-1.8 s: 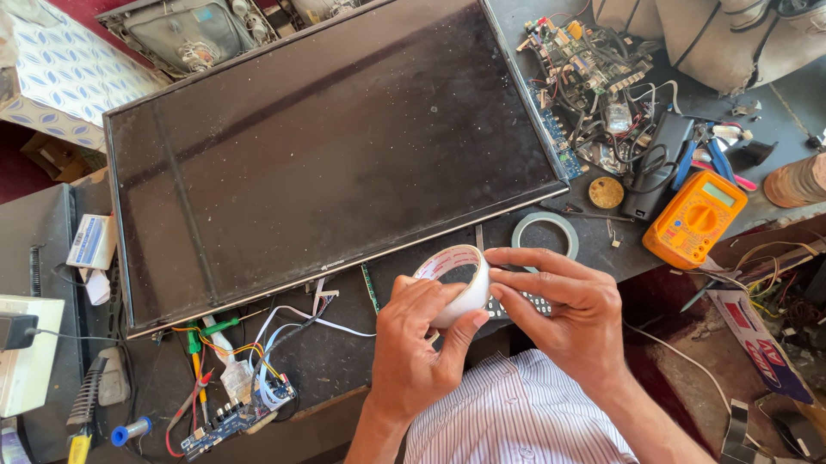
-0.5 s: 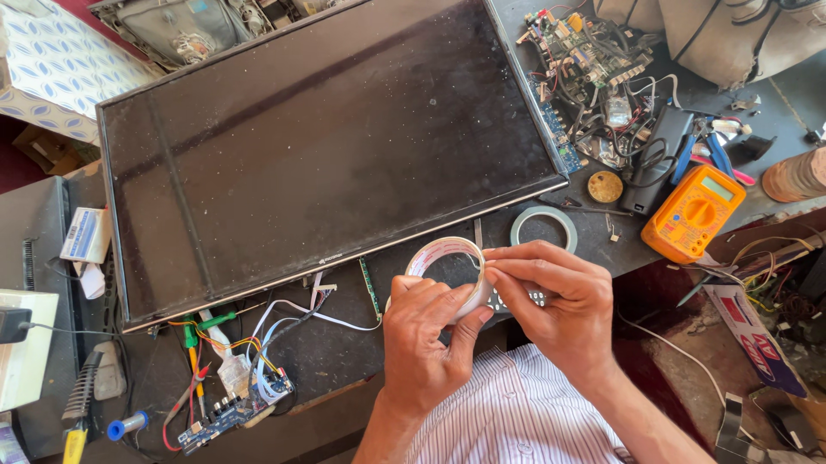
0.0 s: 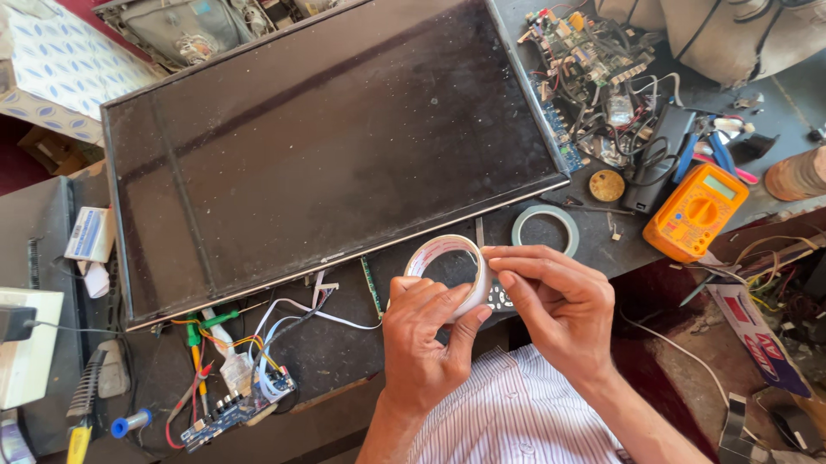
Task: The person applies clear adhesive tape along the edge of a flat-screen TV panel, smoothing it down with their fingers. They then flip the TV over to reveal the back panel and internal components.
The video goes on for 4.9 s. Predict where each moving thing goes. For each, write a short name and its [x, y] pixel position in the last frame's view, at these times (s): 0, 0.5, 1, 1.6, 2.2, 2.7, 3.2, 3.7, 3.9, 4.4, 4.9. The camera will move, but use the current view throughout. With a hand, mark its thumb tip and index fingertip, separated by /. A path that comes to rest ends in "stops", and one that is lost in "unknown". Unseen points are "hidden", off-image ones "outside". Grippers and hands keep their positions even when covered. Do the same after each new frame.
white roll of clear tape: [448, 277] [438, 273] [442, 279] [430, 289] [466, 332] [495, 333] [502, 322] [500, 319] [493, 317] stops
left hand: [488, 308]/[474, 290] [485, 308]/[474, 286] [486, 311]/[469, 292] [476, 324]/[457, 305] [427, 308]/[448, 276] [470, 359]/[481, 287] [516, 378]/[505, 329] [487, 367]/[485, 319] [482, 364]/[476, 315] [479, 361]/[473, 312] [476, 358]/[473, 312]
right hand: [501, 273]/[492, 260] [488, 280]/[489, 267] [494, 267]/[496, 262] [477, 296]/[480, 281] [510, 318]/[519, 311] [565, 303]/[570, 303] [615, 281]/[660, 252] [536, 338]/[538, 296] [570, 308]/[564, 302] [574, 302]/[574, 302] [676, 292]/[688, 267]

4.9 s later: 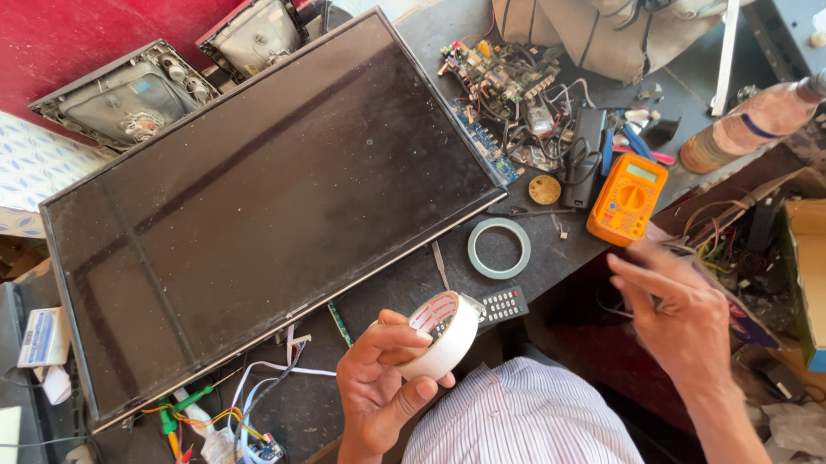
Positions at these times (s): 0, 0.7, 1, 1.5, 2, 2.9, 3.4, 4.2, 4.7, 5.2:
white roll of clear tape: [439, 336] [452, 335] [465, 338] [471, 332] [435, 319] [534, 288] [545, 255] [546, 248] stops
left hand: [431, 383]/[423, 338] [452, 382]/[442, 340] [475, 391]/[465, 349] [488, 386]/[471, 341] [464, 346]/[443, 329] [572, 321]/[557, 303] [586, 264]/[562, 251] [580, 259]/[557, 246] stops
right hand: [612, 277]/[616, 253] [652, 268]/[662, 236] [544, 307]/[532, 290] [510, 300]/[511, 299] [565, 240]/[568, 236] [523, 158]/[523, 154] [491, 133]/[491, 131] [477, 131]/[476, 133] stops

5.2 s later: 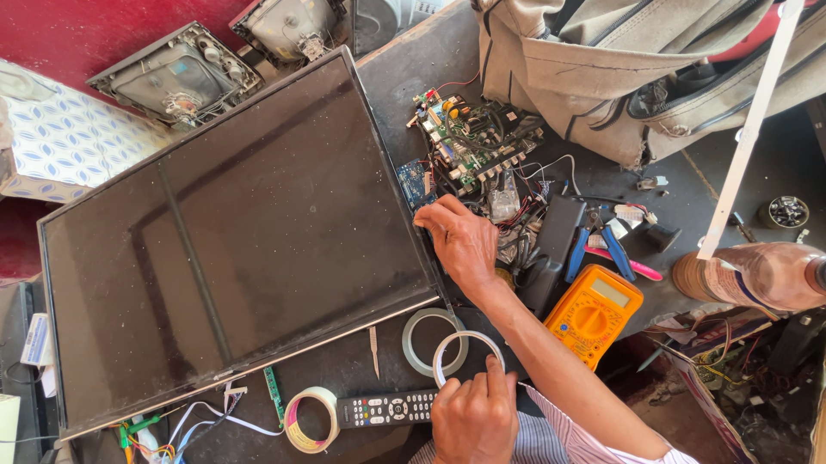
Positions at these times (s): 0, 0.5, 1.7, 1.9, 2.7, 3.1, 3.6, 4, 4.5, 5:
left hand: [512, 375]/[492, 358] [512, 378]/[492, 357] [516, 386]/[498, 359] [509, 384]/[496, 377] [410, 326]/[437, 270] [410, 322]/[434, 276] [408, 324]/[436, 277] [407, 321]/[429, 288] [407, 320]/[428, 291] [411, 318]/[432, 278]
right hand: [418, 217]/[422, 217] [417, 222]/[425, 218] [466, 285]/[459, 256] [480, 338]/[476, 308] [495, 346]/[495, 325] [483, 350]/[485, 328] [484, 350]/[487, 331] [480, 348]/[481, 331] [483, 348]/[484, 330] [477, 355]/[479, 338]

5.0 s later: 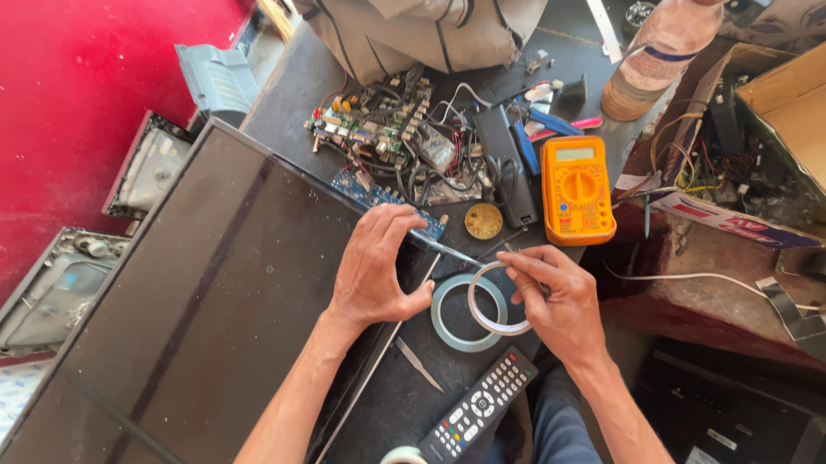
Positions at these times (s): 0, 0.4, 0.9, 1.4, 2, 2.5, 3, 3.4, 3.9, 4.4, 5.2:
white roll of clear tape: [505, 298] [516, 266] [516, 285] [510, 302] [505, 310] [481, 344] [447, 356] [433, 361] [431, 366] [417, 394] [399, 412]
left hand: [428, 281]/[420, 224] [427, 283]/[412, 210] [426, 285]/[418, 216] [425, 286]/[421, 232] [425, 286]/[425, 238] [425, 289]/[432, 245] [426, 289]/[434, 251] [421, 302]/[440, 259] [420, 302]/[438, 263] [416, 296]/[433, 258] [416, 297]/[432, 258]
right hand: [510, 271]/[501, 254] [531, 243]/[506, 222] [531, 264]/[508, 244] [532, 292]/[502, 263] [527, 296]/[498, 268] [504, 332]/[476, 298] [471, 361]/[450, 312] [459, 364]/[441, 313] [456, 365]/[436, 320] [444, 406]/[425, 344] [426, 426]/[416, 336]

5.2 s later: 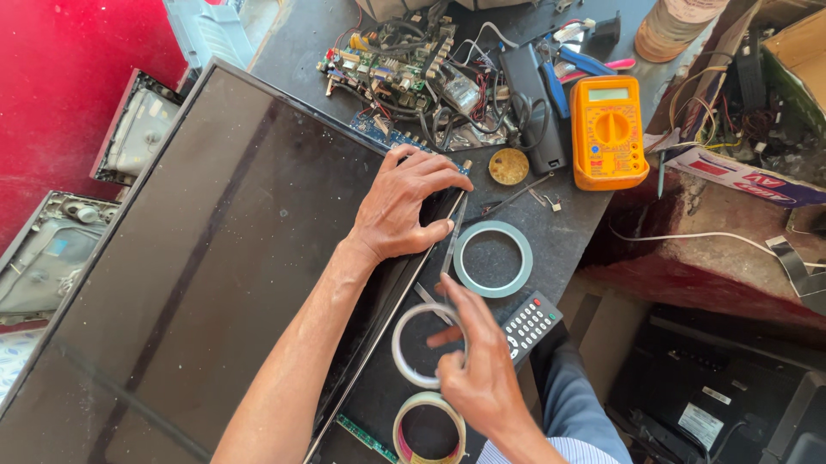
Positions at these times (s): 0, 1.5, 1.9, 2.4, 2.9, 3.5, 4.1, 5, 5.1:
white roll of clear tape: [430, 344] [391, 359] [389, 359] [388, 358] [384, 359] [381, 358] [388, 360] [355, 407] [356, 411]
left hand: [447, 230]/[464, 189] [446, 233]/[462, 190] [452, 231]/[461, 189] [450, 234]/[467, 185] [451, 225]/[466, 185] [464, 203]/[464, 185] stops
right hand: [458, 358]/[446, 270] [413, 376]/[422, 279] [414, 375]/[422, 282] [410, 374]/[422, 278] [409, 378]/[420, 281] [407, 376]/[419, 287] [404, 377]/[423, 288] [381, 419]/[398, 333] [384, 427]/[400, 336]

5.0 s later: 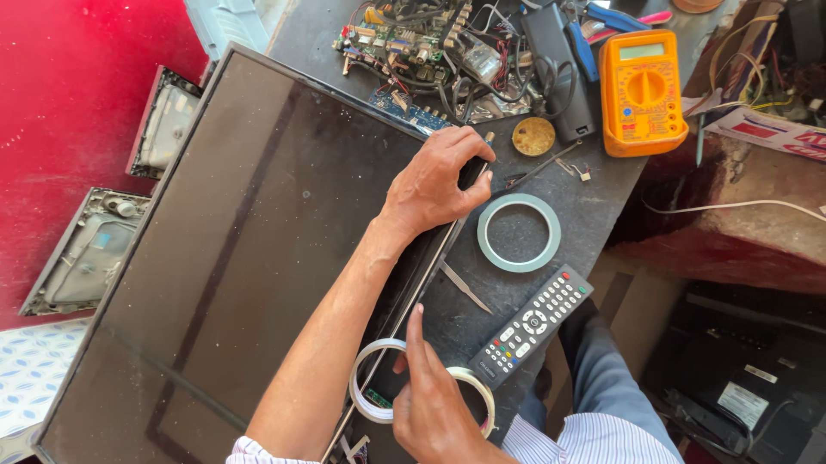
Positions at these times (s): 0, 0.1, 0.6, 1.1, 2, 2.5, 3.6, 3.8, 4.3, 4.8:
white roll of clear tape: [386, 380] [388, 384] [395, 391] [393, 390] [399, 392] [398, 381] [380, 389] [378, 390] [380, 396] [378, 397]
thin metal blade tool: [465, 286] [465, 286] [465, 286] [465, 286] [465, 286] [465, 286] [465, 286] [465, 286] [477, 303] [462, 304]
left hand: [486, 176]/[486, 156] [486, 177]/[485, 157] [486, 176]/[485, 157] [487, 178]/[488, 158] [450, 256]/[434, 153] [384, 346]/[384, 314] [420, 410]/[403, 395] [427, 407]/[404, 413] [428, 411]/[404, 424] [426, 413]/[403, 425]
right hand: [412, 392]/[425, 307] [416, 400]/[428, 310] [422, 404]/[432, 309] [421, 401]/[427, 307] [425, 400]/[431, 304] [427, 383]/[428, 292] [419, 393]/[416, 293] [449, 332]/[432, 286] [476, 299]/[463, 293] [475, 298]/[467, 289]

